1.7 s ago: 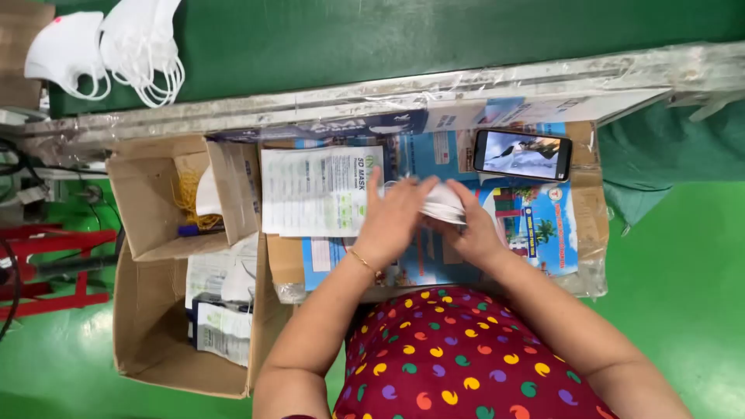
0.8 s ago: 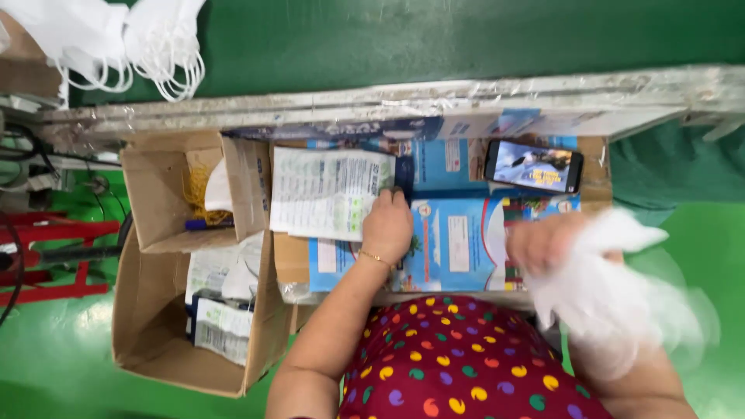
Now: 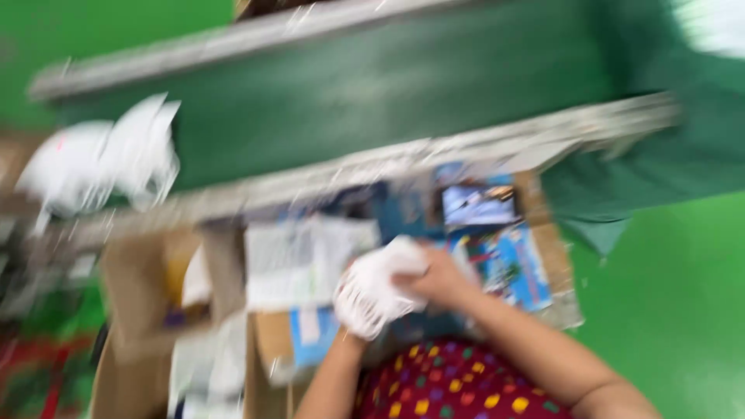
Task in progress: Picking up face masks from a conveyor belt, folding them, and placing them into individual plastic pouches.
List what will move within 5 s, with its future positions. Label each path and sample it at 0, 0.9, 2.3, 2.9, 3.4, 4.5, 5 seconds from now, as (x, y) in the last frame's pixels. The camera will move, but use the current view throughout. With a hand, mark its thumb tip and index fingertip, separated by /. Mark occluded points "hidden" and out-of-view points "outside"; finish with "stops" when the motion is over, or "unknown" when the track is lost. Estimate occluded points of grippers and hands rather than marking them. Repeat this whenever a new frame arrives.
white and navy plastic pouch: (332, 256) (397, 307) outside outside stops
green woven sack: (663, 140) (663, 140) (663, 140) (721, 48) (668, 47) outside outside
pile of filled mask pouches: hidden outside outside outside outside outside (722, 36)
left hand: (362, 285)/(355, 288) (378, 269)/(374, 267) (683, 135)/(687, 86) outside outside outside outside
right hand: (395, 281)/(395, 261) (426, 302)/(412, 290) outside outside outside outside outside

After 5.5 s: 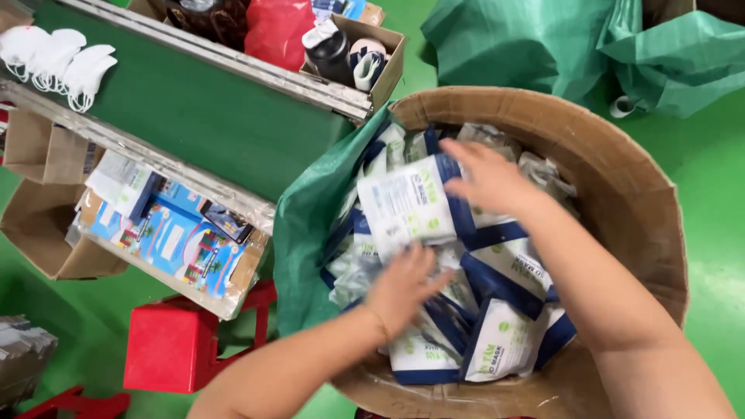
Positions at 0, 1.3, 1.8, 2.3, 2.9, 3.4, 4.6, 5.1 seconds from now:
curved cardboard liner: (634, 233) (553, 185) (558, 193) (563, 198) (603, 243) (598, 253) (585, 359) (498, 320)
green woven sack: (309, 239) (309, 239) (309, 239) (309, 239) (309, 239) (309, 239) (338, 218) (400, 267)
pile of filled mask pouches: (448, 256) (416, 242) stops
left hand: (422, 319)/(444, 271) (356, 377)/(353, 355) (334, 371)/(337, 359) (306, 357)/(287, 350) (248, 389)/(263, 412) (245, 318)/(248, 328) (341, 190)/(341, 161) (223, 202)/(217, 188)

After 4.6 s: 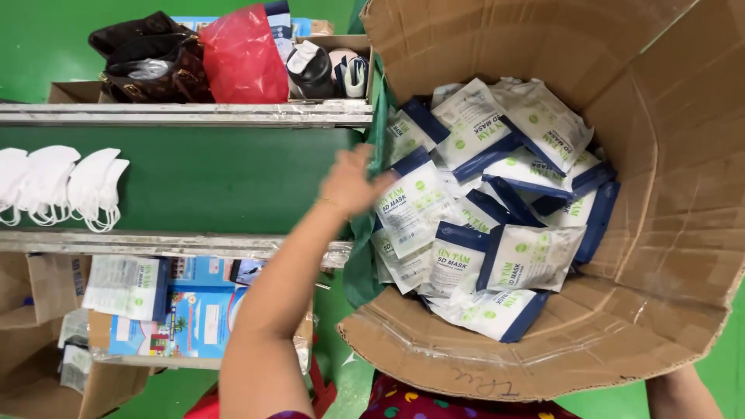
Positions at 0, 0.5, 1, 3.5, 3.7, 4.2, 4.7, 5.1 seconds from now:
curved cardboard liner: (669, 209) (569, 225) (498, 236) hidden hidden hidden hidden hidden
green woven sack: (367, 221) (169, 322) stops
stack of white face masks: (98, 184) (98, 184) (98, 184) (98, 184) (98, 184) (50, 214) (53, 285) (71, 343)
left hand: (379, 179)/(363, 154) (279, 245)/(267, 233) outside (186, 307)/(192, 293) (181, 328)/(187, 316) (86, 224)/(60, 204) (67, 297)/(72, 276) (81, 346)/(58, 309)

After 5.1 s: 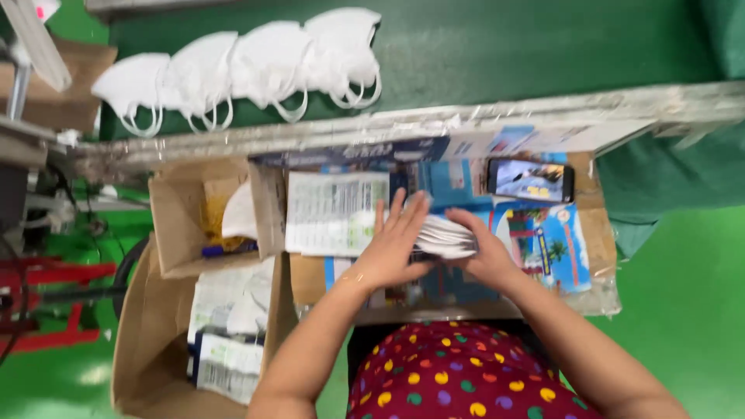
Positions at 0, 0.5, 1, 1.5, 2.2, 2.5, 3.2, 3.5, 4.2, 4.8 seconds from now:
stack of white face masks: (445, 236) (448, 233) (452, 240) (499, 298) (418, 233) (439, 210) hidden hidden hidden hidden
white and navy plastic pouch: (347, 214) (347, 214) (347, 214) (338, 214) (363, 200) (388, 202) (418, 265) (421, 263) hidden hidden
stack of white face masks: (343, 54) (343, 54) (343, 54) (343, 54) (343, 54) (343, 54) (343, 54) (343, 54) (337, 44) (458, 208)
left hand: (422, 254)/(411, 193) (353, 373)/(346, 373) unknown
right hand: (448, 255)/(453, 218) (454, 238)/(449, 228) (459, 245)/(455, 235) (500, 252)/(491, 239) (427, 245)/(431, 225) (432, 216)/(443, 204) (438, 269)/(434, 259) (447, 256)/(441, 223) (638, 163)/(615, 160) (468, 224)/(483, 185)

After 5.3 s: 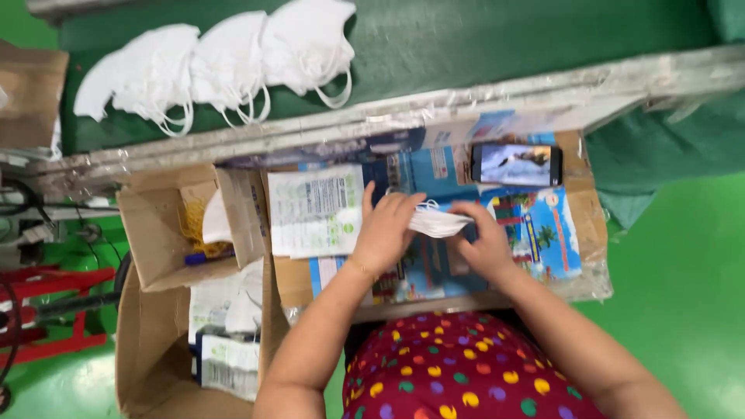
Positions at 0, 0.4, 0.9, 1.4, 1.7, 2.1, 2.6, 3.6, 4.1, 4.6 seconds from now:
stack of white face masks: (439, 220) (435, 226) (440, 222) (517, 231) (433, 250) (435, 211) (428, 215) hidden hidden hidden
white and navy plastic pouch: (328, 209) (328, 209) (328, 209) (328, 212) (329, 213) (375, 200) (402, 243) (417, 252) (689, 25) (689, 25)
stack of white face masks: (309, 47) (309, 47) (309, 47) (309, 47) (309, 47) (309, 47) (309, 47) (309, 47) (321, 41) (434, 219)
left hand: (417, 239)/(428, 199) (419, 233)/(428, 199) (418, 236)/(436, 202) (379, 217)/(371, 207) (383, 210)/(371, 216) (410, 234)/(402, 232) (404, 214)/(388, 195) (402, 210)/(403, 202) (350, 79)/(347, 64) (426, 247)/(410, 183)
right hand: (443, 237)/(453, 199) (436, 237)/(441, 202) (440, 233)/(432, 210) (510, 222)/(500, 205) (453, 246)/(449, 229) (428, 210)/(438, 203) (432, 238)/(423, 225) (470, 219)/(466, 213) (528, 185)/(523, 167) (443, 247)/(451, 201)

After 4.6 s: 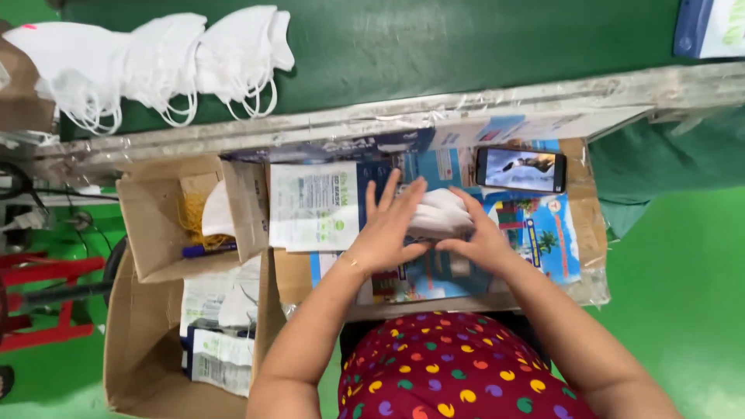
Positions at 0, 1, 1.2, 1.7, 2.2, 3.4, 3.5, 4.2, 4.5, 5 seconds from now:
green woven sack: (675, 157) (675, 157) (675, 157) (675, 157) (675, 157) (675, 157) (675, 157) outside outside (735, 108)
white and navy plastic pouch: (712, 28) (712, 28) (712, 28) (712, 28) (712, 28) outside outside outside outside hidden
stack of white face masks: (440, 215) (476, 230) (429, 242) (447, 207) (433, 215) hidden hidden hidden hidden hidden
white and navy plastic pouch: (328, 206) (327, 208) (333, 207) (385, 204) (407, 248) hidden hidden hidden hidden hidden
stack of white face masks: (242, 55) (242, 55) (242, 55) (242, 55) (242, 55) (242, 55) (242, 55) (242, 55) (242, 55) (322, 16)
left hand: (426, 244)/(412, 179) (366, 201)/(358, 204) (389, 206)/(377, 213) (417, 223)/(411, 225) (405, 208)/(396, 197) (390, 131)/(375, 97) (402, 143)/(386, 101) (395, 155)/(382, 102) (398, 152)/(385, 101) (329, 37)/(323, 20)
right hand: (442, 245)/(452, 198) (486, 227)/(483, 213) (456, 225)/(454, 210) (437, 203)/(446, 197) (438, 246)/(431, 233) (733, 52)/outside (726, 33)/outside outside (684, 98)/(696, 79) (482, 219)/(483, 193)

